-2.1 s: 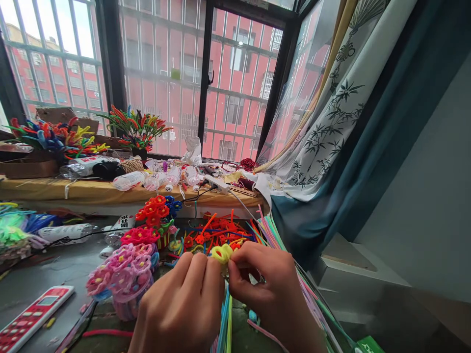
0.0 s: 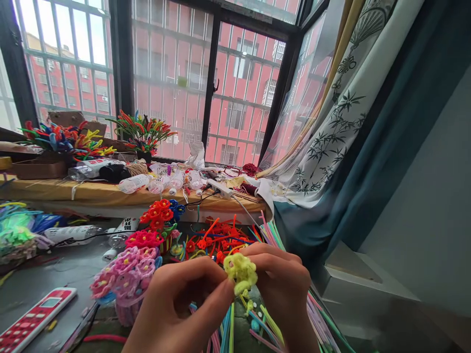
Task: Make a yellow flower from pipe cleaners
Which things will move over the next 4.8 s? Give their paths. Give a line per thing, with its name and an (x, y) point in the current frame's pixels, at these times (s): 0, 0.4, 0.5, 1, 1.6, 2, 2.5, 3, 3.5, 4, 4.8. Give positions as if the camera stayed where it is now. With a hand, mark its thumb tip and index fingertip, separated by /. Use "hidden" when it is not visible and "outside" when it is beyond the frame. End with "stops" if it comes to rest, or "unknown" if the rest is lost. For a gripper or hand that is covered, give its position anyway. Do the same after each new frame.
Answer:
yellow pipe cleaner flower: (241, 272) (237, 266) (236, 271) (237, 283) (240, 292) (242, 286) (243, 272) (241, 262) (240, 256) (238, 249) (239, 251)
right hand: (237, 268)/(232, 281) (236, 268)/(233, 285) (238, 267)/(240, 289) (244, 273)/(248, 304) (248, 276)/(251, 306) (254, 273)/(257, 303) (259, 275)/(263, 295) (249, 265)/(258, 291) (244, 257)/(251, 282) (242, 247)/(241, 277) (239, 251)/(234, 265)

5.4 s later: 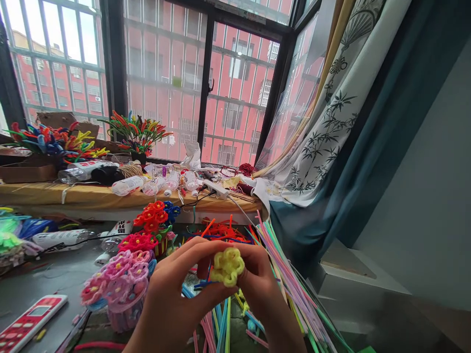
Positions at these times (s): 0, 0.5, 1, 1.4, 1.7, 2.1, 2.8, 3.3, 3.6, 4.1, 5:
yellow pipe cleaner flower: (228, 266) (217, 252) (221, 249) (220, 255) (217, 264) (223, 249) (223, 252) (220, 265) (221, 275) (220, 260) (222, 278)
left hand: (230, 275)/(229, 254) (219, 257)/(211, 244) (209, 250)/(211, 256) (204, 255)/(209, 260) (195, 259)/(207, 259) (211, 258)/(209, 256) (211, 257)/(218, 258) (214, 271)/(213, 283) (211, 274)/(215, 291) (209, 268)/(211, 275) (228, 281)/(230, 260)
right hand: (231, 263)/(221, 278) (219, 259)/(215, 272) (218, 257)/(225, 281) (221, 256)/(234, 286) (221, 262)/(236, 290) (229, 249)/(231, 277) (223, 253)/(229, 273) (219, 278)/(232, 287) (222, 291)/(234, 296) (213, 271)/(227, 280) (214, 270)/(218, 269)

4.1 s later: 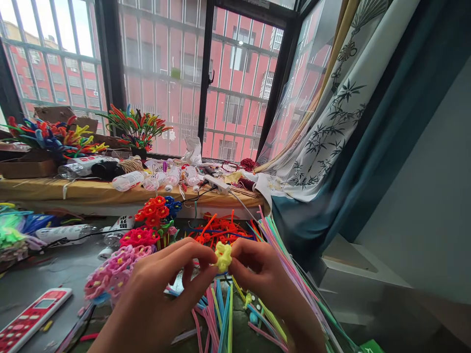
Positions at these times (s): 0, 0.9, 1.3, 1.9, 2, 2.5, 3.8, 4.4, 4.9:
yellow pipe cleaner flower: (223, 256) (225, 275) (222, 268) (213, 251) (216, 253) (216, 251) (211, 247) (212, 241) (217, 240)
left hand: (212, 264)/(213, 271) (231, 278)/(234, 256) (226, 272)/(232, 257) (216, 256)/(215, 240) (217, 258)/(217, 241) (218, 259)/(217, 241) (210, 245)/(206, 243) stops
right hand: (216, 267)/(229, 275) (217, 266)/(221, 265) (217, 262)/(216, 261) (225, 247)/(223, 250) (220, 249)/(221, 254) (222, 252)/(221, 258) (215, 247)/(211, 252) (215, 243)/(208, 238) (209, 254)/(209, 235)

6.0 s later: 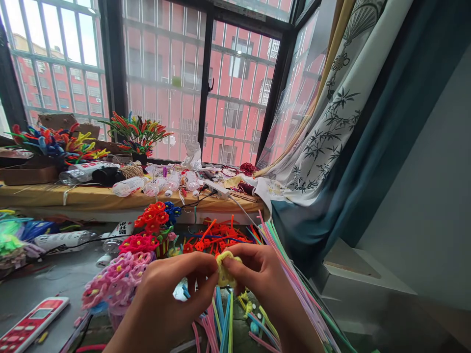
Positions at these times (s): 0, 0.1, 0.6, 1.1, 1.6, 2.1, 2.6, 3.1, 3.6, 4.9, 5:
yellow pipe cleaner flower: (227, 268) (226, 268) (227, 267) (222, 252) (219, 263) (221, 265) (219, 260) (218, 259) (221, 263) (224, 277) (224, 277)
left hand: (210, 272)/(218, 283) (210, 272)/(219, 283) (221, 264)/(218, 273) (220, 254)/(213, 262) (216, 261)/(214, 268) (211, 257)/(217, 262) (220, 259)/(218, 259) (218, 260)/(219, 266) (219, 265)/(221, 269) (223, 272)/(220, 278) (224, 272)/(220, 278)
right hand: (218, 259)/(214, 272) (218, 259)/(214, 273) (216, 270)/(217, 259) (215, 265)/(217, 250) (226, 262)/(212, 272) (226, 258)/(221, 279) (226, 255)/(223, 257) (220, 259)/(221, 260) (224, 261)/(220, 274) (223, 259)/(223, 279) (222, 260)/(224, 280)

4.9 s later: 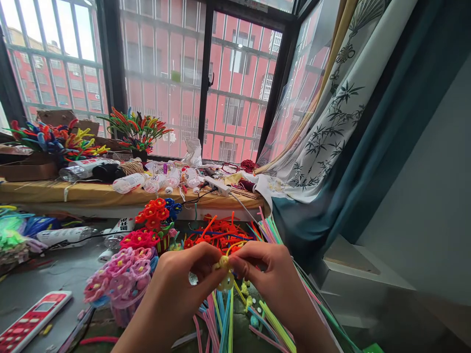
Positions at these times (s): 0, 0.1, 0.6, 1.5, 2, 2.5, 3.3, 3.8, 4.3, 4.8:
yellow pipe cleaner flower: (224, 273) (224, 273) (224, 271) (220, 248) (229, 254) (233, 268) (237, 269) (224, 264) (219, 267) (216, 259)
left hand: (224, 267)/(220, 274) (224, 268)/(220, 274) (224, 266)/(220, 273) (224, 247)/(216, 250) (221, 262)/(220, 249) (196, 275)/(225, 284) (232, 280)/(226, 290) (217, 272)/(217, 275) (210, 266)/(213, 276) (208, 265)/(205, 272)
right hand: (223, 254)/(223, 274) (222, 256)/(224, 276) (220, 258)/(223, 280) (214, 257)/(213, 257) (222, 255)/(230, 275) (217, 291)/(226, 285) (228, 287)/(237, 290) (222, 276)/(227, 286) (223, 278)/(226, 290) (218, 270)/(225, 282)

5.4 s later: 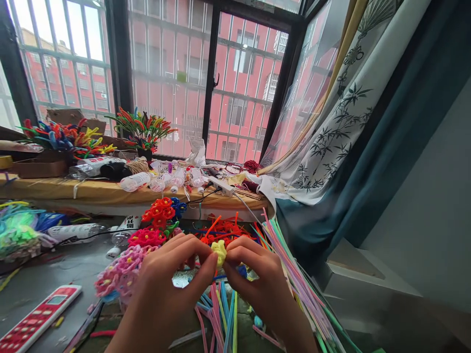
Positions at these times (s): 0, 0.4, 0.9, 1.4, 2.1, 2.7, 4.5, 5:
yellow pipe cleaner flower: (219, 254) (213, 247) (220, 294) (205, 320) (219, 332) (227, 329) (211, 311) (210, 293)
left hand: (213, 254)/(210, 273) (211, 251)/(206, 248) (224, 306)/(223, 292) (210, 327)/(219, 330) (232, 346)/outside (214, 332)/(223, 319) (201, 301)/(213, 301) (204, 298)/(214, 282)
right hand: (220, 265)/(221, 278) (216, 255)/(214, 265) (210, 297)/(206, 313) (237, 339)/(226, 302) (202, 352)/(215, 300) (218, 344)/(222, 318) unknown

